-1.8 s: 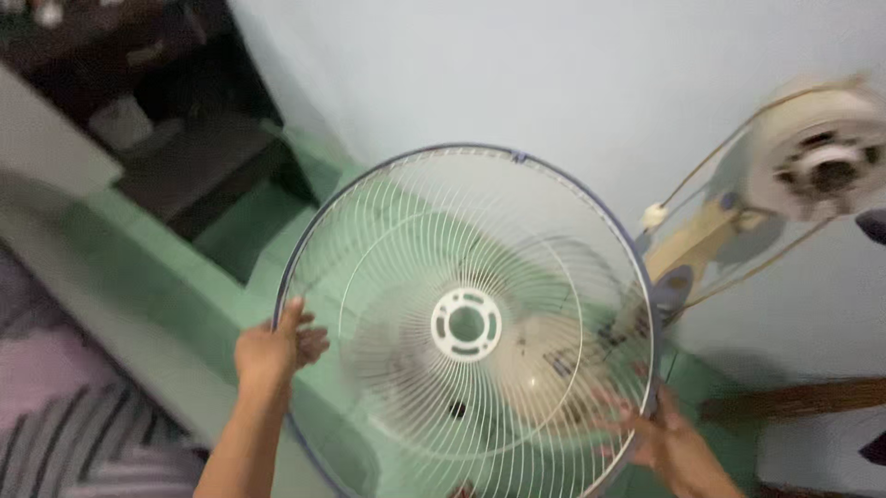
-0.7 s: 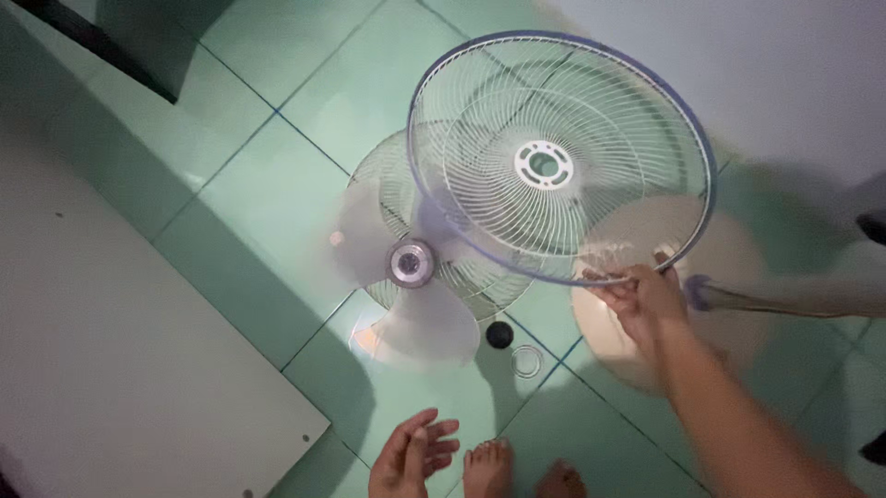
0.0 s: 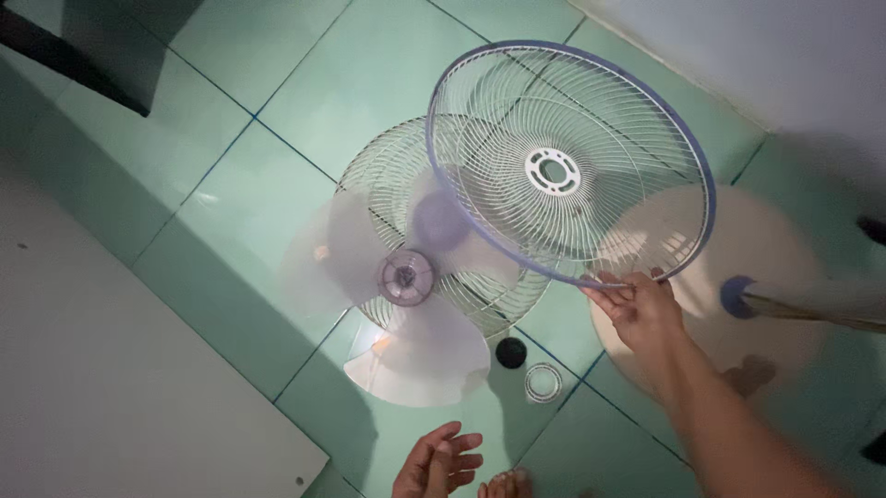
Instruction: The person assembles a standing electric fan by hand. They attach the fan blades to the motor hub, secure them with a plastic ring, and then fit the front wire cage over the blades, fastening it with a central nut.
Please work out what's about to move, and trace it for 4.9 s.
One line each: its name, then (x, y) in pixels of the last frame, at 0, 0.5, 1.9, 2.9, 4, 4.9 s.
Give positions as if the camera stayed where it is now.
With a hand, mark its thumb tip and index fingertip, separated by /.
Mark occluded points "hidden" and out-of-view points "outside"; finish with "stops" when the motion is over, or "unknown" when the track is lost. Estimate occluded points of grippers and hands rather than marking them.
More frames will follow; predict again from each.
blue-rimmed rear wire fan guard: (565, 167) (573, 157) (624, 191) stops
right hand: (621, 278)/(637, 270) (620, 288)/(618, 287) unknown

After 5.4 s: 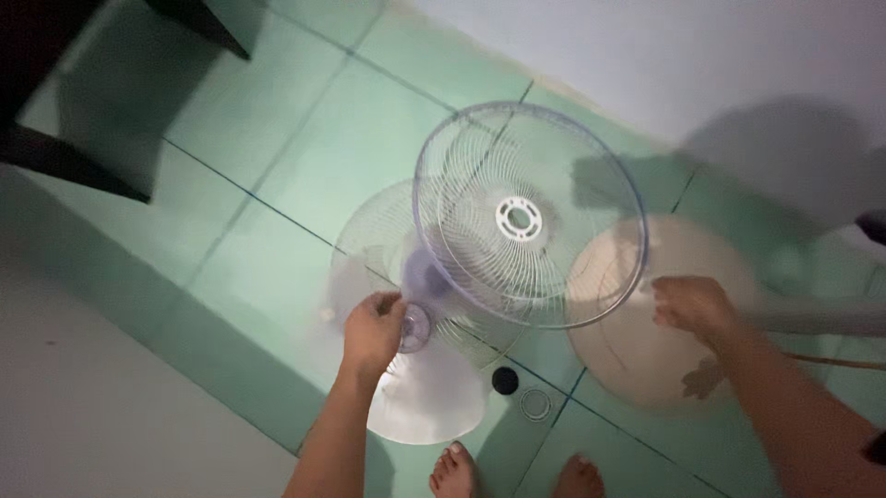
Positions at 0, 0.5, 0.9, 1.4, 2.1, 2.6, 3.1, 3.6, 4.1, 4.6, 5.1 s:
blue-rimmed rear wire fan guard: (526, 216) (533, 191) (552, 184) hidden hidden hidden hidden hidden hidden hidden hidden
left hand: (399, 302)/(396, 294) (441, 269)/(450, 268) (437, 266)/(418, 265) (252, 362)/(272, 301) unknown
right hand: (653, 287)/(660, 283) (622, 288)/(618, 282) (646, 317)/(643, 299) outside/(873, 340) unknown

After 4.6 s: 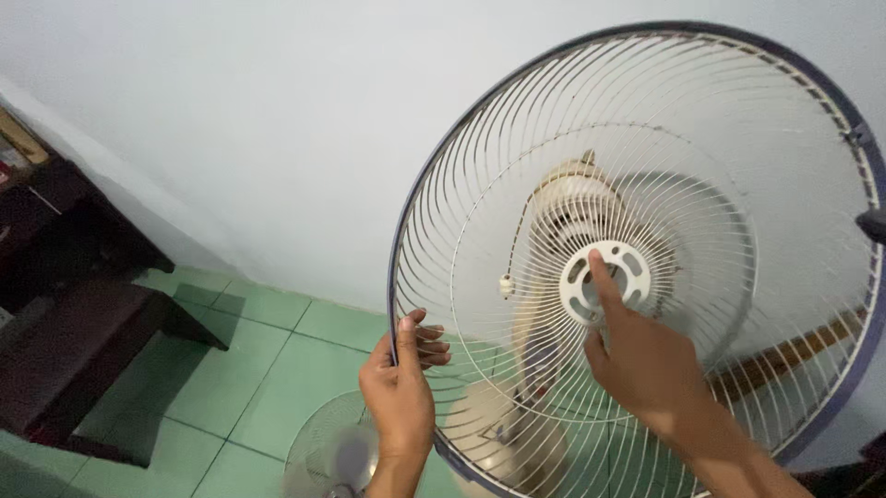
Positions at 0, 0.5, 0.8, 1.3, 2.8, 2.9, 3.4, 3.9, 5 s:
blue-rimmed rear wire fan guard: (623, 274) (610, 272) (606, 276) (609, 271) (618, 266) (618, 267) (619, 266) (625, 262) (643, 256)
left hand: (405, 320)/(425, 315) (405, 314)/(423, 307) (404, 312)/(419, 303) (401, 309)/(418, 300) (406, 296)/(422, 288) (408, 296)/(424, 286) (417, 291)/(431, 282) (416, 292)/(430, 278) (427, 285)/(442, 277)
right hand: (589, 339)/(598, 257) (580, 338)/(590, 263) (579, 336)/(588, 260) (582, 332)/(590, 255) (582, 333)/(598, 252) (588, 331)/(600, 254) (784, 265)/(815, 231) (860, 273)/(851, 261) outside

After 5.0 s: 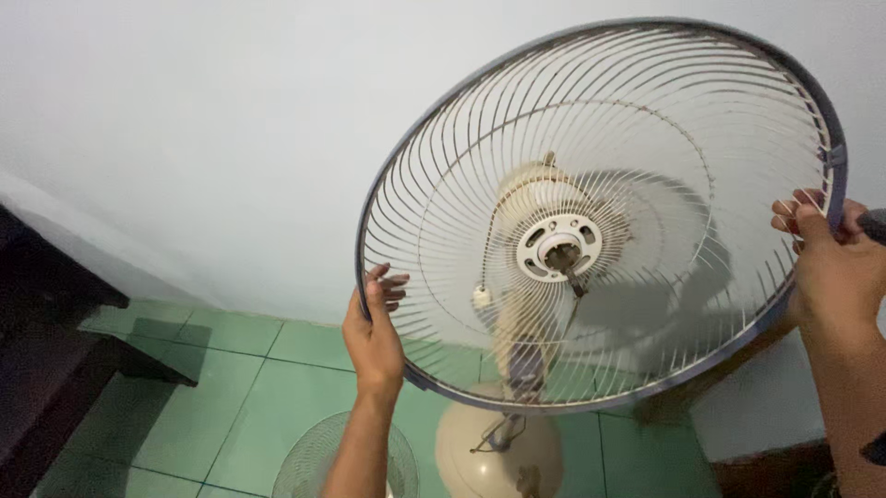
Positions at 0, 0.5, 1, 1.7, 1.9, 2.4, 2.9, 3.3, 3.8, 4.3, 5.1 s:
blue-rimmed rear wire fan guard: (584, 230) (566, 228) (563, 235) (559, 246) (556, 245) (545, 247) (538, 255) stops
left hand: (373, 280)/(389, 268) (363, 294)/(376, 286) (450, 310)/(416, 261) (530, 287)/(535, 306) (548, 263)/(560, 282) (522, 249)/(543, 270) (514, 256)/(530, 270) (517, 260)/(534, 275) (513, 259)/(530, 273) stops
right hand: (806, 211)/(804, 200) (784, 202)/(776, 190) (787, 207)/(784, 196) (779, 209)/(773, 201) (777, 212)/(770, 207) (768, 213)/(761, 207) (773, 214)/(788, 194) (566, 252)/(562, 256) (543, 247)/(553, 249) (542, 241)/(554, 246) (509, 252)/(533, 252)

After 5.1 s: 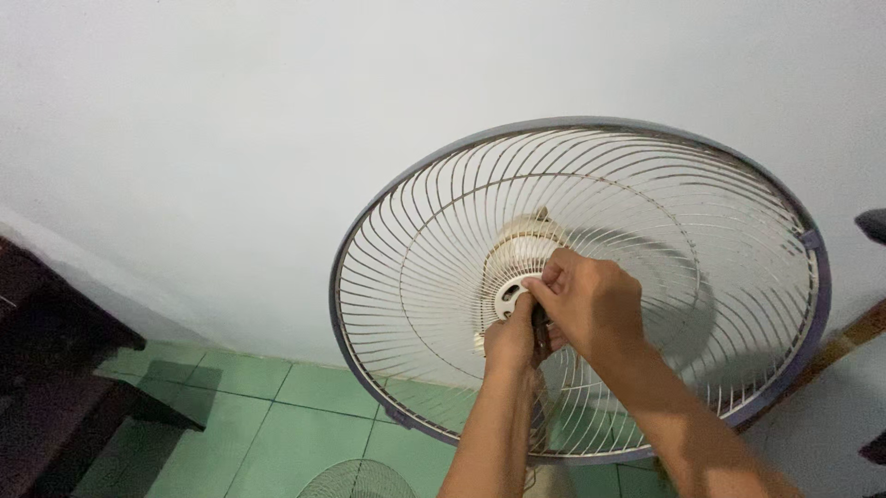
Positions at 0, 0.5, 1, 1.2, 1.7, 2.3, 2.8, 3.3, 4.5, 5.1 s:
blue-rimmed rear wire fan guard: (558, 292) (557, 293) (562, 291) (563, 287) (573, 281) (622, 250) stops
left hand: (528, 290)/(546, 305) (527, 292)/(543, 305) (531, 292)/(552, 306) (525, 294)/(548, 311) (509, 307)/(538, 319) (401, 361)/(429, 358) outside outside outside outside
right hand: (527, 284)/(551, 284) (524, 284)/(552, 283) (546, 285)/(555, 283) (560, 283)/(558, 274) (563, 288)/(562, 272) (457, 341)/(441, 323) outside/(323, 490) outside outside outside/(403, 481)

